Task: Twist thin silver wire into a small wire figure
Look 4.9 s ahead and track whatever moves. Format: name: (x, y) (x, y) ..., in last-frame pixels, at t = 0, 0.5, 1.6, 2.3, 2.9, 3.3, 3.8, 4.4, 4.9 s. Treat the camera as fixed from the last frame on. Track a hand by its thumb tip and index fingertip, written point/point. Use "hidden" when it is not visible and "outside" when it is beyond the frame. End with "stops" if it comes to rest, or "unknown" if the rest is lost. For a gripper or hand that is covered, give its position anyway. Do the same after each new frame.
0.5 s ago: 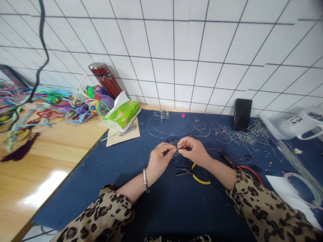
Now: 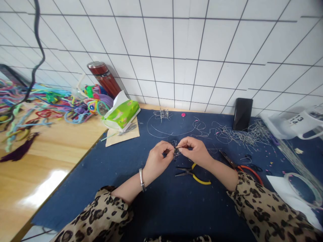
small silver wire figure: (176, 150) (175, 157) (173, 157) (170, 153) (166, 159) (172, 163) (173, 160) (176, 157) (172, 155)
left hand: (171, 151)/(175, 152) (171, 150)/(172, 152) (170, 149)/(171, 151) (160, 138)/(157, 139) (163, 139)/(161, 141) (170, 143)/(169, 147) (172, 150)/(173, 153) (177, 161)/(179, 152) (174, 158)/(176, 151)
right hand: (182, 149)/(180, 148) (183, 151)/(174, 150) (183, 151)/(181, 146) (185, 149)/(191, 145) (178, 163)/(172, 164) (176, 153)/(169, 154) (176, 153)/(172, 151) (180, 154)/(177, 157) (186, 144)/(186, 148)

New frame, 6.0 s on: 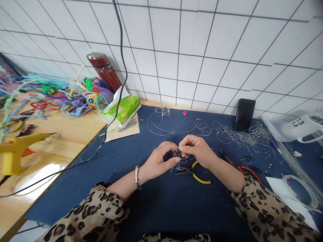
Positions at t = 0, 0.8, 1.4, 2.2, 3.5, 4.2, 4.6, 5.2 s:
small silver wire figure: (178, 157) (181, 166) (183, 172) (172, 157) (167, 162) (177, 152) stops
left hand: (179, 159)/(180, 152) (179, 166)/(181, 165) (178, 163)/(179, 160) (173, 148)/(172, 147) (172, 148)/(172, 149) (175, 153)/(173, 150) stops
right hand: (180, 149)/(182, 148) (176, 169)/(178, 175) (183, 158)/(183, 159) (226, 161)/(223, 161) (174, 160)/(175, 159) (185, 153)/(186, 152) (186, 152)/(186, 152) (185, 151)/(181, 153)

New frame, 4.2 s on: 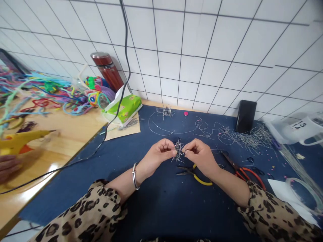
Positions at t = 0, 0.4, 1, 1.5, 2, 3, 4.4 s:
right hand: (187, 152)/(188, 152) (188, 151)/(188, 151) (187, 150)/(183, 152) stops

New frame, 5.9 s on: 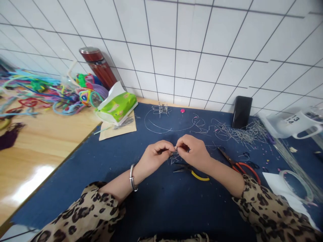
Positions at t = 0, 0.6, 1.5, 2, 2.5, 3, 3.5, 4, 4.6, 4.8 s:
small silver wire figure: (175, 157) (175, 159) (175, 168) (176, 170) (174, 168) (174, 167) (180, 166) (183, 161) stops
left hand: (172, 151)/(176, 152) (172, 154)/(175, 156) (172, 153)/(173, 151) (170, 153)/(172, 154) (172, 149)/(172, 152) (172, 153)/(172, 154) (170, 172)/(178, 172) (173, 165)/(177, 161) (178, 166)/(180, 163) (179, 166)/(181, 163)
right hand: (182, 147)/(179, 149) (179, 149)/(174, 152) (180, 149)/(175, 150) (178, 151)/(174, 151) (174, 154)/(170, 150) (179, 155)/(178, 155) (193, 158)/(190, 161) (194, 161)/(192, 164) (192, 160)/(189, 161) (192, 161)/(189, 160)

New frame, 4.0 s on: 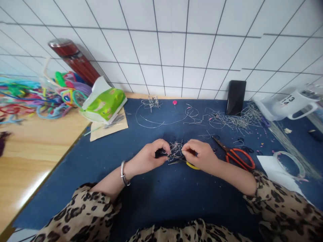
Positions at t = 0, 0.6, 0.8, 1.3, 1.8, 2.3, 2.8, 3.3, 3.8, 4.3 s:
left hand: (165, 157)/(170, 153) (171, 158)/(173, 155) (172, 158)/(174, 155) (172, 158)/(174, 156) (172, 158)/(174, 155) (172, 155)/(176, 151) (171, 156)/(175, 154) (168, 154)/(171, 157) (170, 154)/(176, 152) (171, 154)/(175, 154)
right hand: (187, 151)/(185, 154) (184, 150)/(182, 151) (184, 151)/(182, 151) (184, 151)/(180, 150) (184, 150)/(182, 152) (181, 154)/(178, 154) (180, 156)/(177, 156) stops

